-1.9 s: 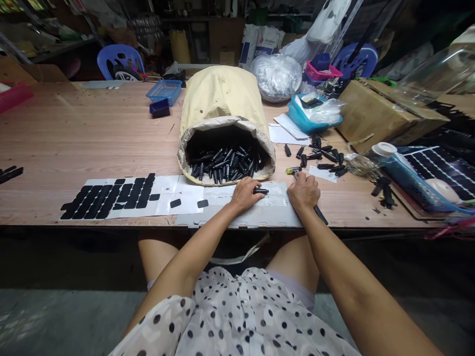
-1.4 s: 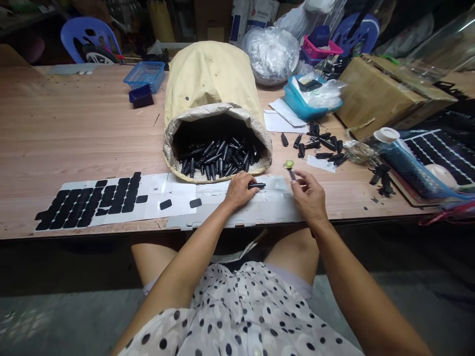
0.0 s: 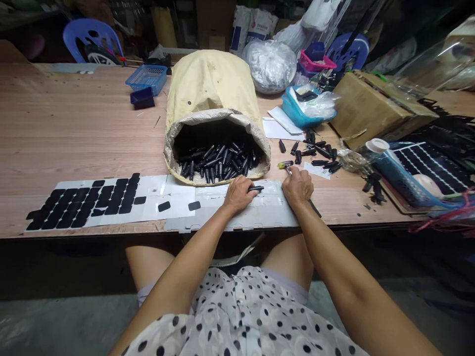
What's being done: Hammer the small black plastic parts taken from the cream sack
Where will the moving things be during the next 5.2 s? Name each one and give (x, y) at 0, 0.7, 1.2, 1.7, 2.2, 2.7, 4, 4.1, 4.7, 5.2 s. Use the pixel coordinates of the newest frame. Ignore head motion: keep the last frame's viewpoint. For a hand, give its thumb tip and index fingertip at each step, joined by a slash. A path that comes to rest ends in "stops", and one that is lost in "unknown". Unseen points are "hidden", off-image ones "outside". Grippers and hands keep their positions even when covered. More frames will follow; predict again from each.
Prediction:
small black plastic parts: hidden hidden hidden hidden (257, 188) (255, 189) (258, 191) (258, 191) (235, 253) hidden

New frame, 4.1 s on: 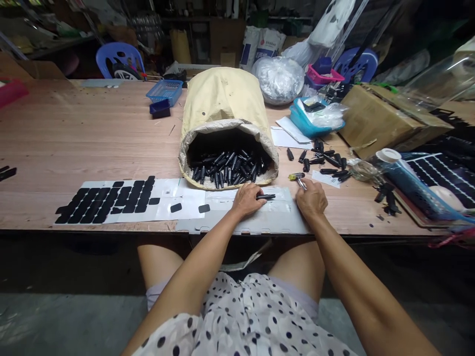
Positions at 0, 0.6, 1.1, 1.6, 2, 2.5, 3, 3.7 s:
small hammer with yellow-tipped head: (298, 179) (297, 178) (297, 178) (296, 178) (296, 177) (295, 177) (279, 188) (273, 190)
small black plastic parts: (266, 197) (241, 259) hidden hidden hidden hidden hidden hidden
small black plastic parts: hidden hidden hidden hidden (223, 178) (260, 192) stops
left hand: (263, 200)/(262, 197) (241, 264)/(241, 260) (240, 265)/(240, 264) (202, 174)/(201, 172) (223, 181)/(223, 178) (257, 196)/(260, 193) stops
right hand: (302, 187)/(299, 180) (298, 187)/(299, 180) (298, 187)/(299, 180) (297, 187)/(297, 180) (296, 186)/(298, 180) (296, 186)/(296, 179) (284, 199)/(276, 189) (280, 202)/(271, 191)

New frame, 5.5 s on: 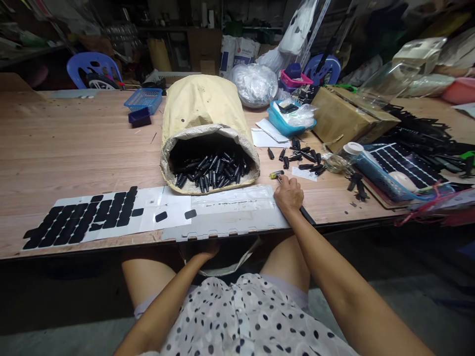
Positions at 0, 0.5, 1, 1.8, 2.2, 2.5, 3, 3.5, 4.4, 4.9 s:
small hammer with yellow-tipped head: (278, 176) (278, 176) (278, 177) (283, 175) (261, 189) (257, 190) (286, 172) (282, 173) stops
small black plastic parts: hidden hidden (216, 167) (248, 196) (249, 196) (248, 196) (250, 195) (235, 261) hidden hidden
right hand: (280, 185)/(279, 179) (280, 185)/(279, 179) (279, 185)/(279, 179) (285, 185)/(281, 176) (266, 201)/(258, 191) (262, 203)/(254, 193) (289, 181)/(286, 173) (285, 182)/(284, 176) stops

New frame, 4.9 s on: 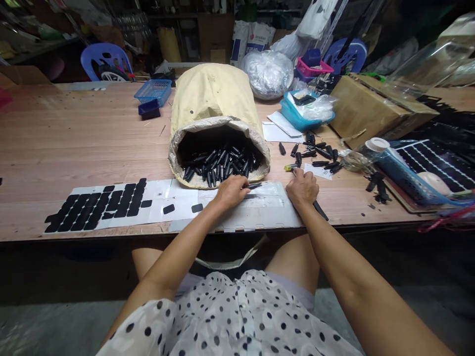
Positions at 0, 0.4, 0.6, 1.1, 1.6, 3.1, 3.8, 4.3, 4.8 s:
small hammer with yellow-tipped head: (292, 170) (291, 171) (294, 168) (264, 189) (278, 177) (292, 167) stops
small black plastic parts: (253, 185) (256, 190) (257, 190) (255, 190) (260, 191) hidden hidden hidden hidden
left hand: (241, 187)/(241, 185) (252, 194)/(255, 191) (253, 195)/(255, 191) (255, 195)/(256, 191) (258, 196)/(258, 191) unknown
right hand: (293, 179)/(294, 172) (295, 179)/(293, 172) (295, 182)/(292, 171) (272, 197)/(263, 187) (281, 187)/(278, 177) (294, 175)/(294, 169) stops

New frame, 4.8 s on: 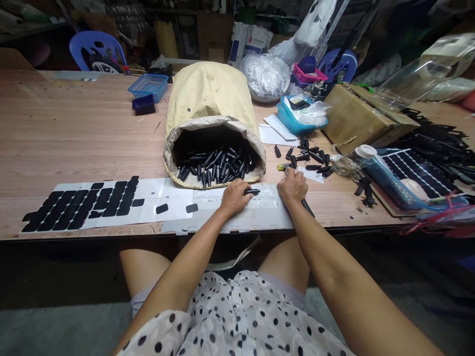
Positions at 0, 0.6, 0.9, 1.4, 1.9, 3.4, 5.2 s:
small hammer with yellow-tipped head: (285, 169) (285, 169) (286, 169) (286, 169) (286, 170) (258, 194) (284, 173)
right hand: (286, 177)/(287, 171) (286, 177)/(288, 171) (286, 178)/(288, 172) (287, 178)/(288, 172) (287, 178)/(288, 172) (266, 203)/(258, 194) (286, 182)/(286, 175)

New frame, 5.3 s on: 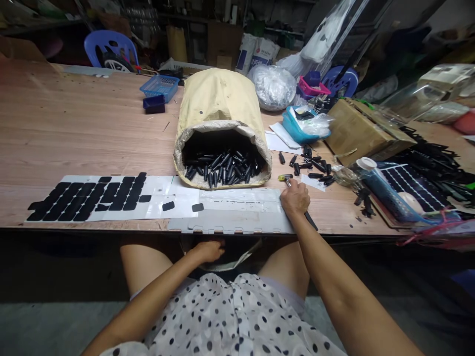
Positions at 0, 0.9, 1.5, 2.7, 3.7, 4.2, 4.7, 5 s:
small hammer with yellow-tipped head: (286, 179) (286, 179) (286, 179) (268, 191) (284, 179) stops
small black plastic parts: hidden hidden (255, 193) (254, 194) (259, 204) hidden hidden hidden
left hand: (226, 253)/(229, 253) (207, 180)/(206, 178) (250, 196)/(254, 195) (252, 198)/(254, 196) (258, 211)/(260, 209) (218, 237)/(222, 233) (216, 231)/(221, 228) (228, 277)/(226, 278)
right hand: (288, 188)/(288, 181) (287, 188)/(287, 181) (286, 188)/(287, 182) (271, 203)/(264, 192) (287, 186)/(285, 180) stops

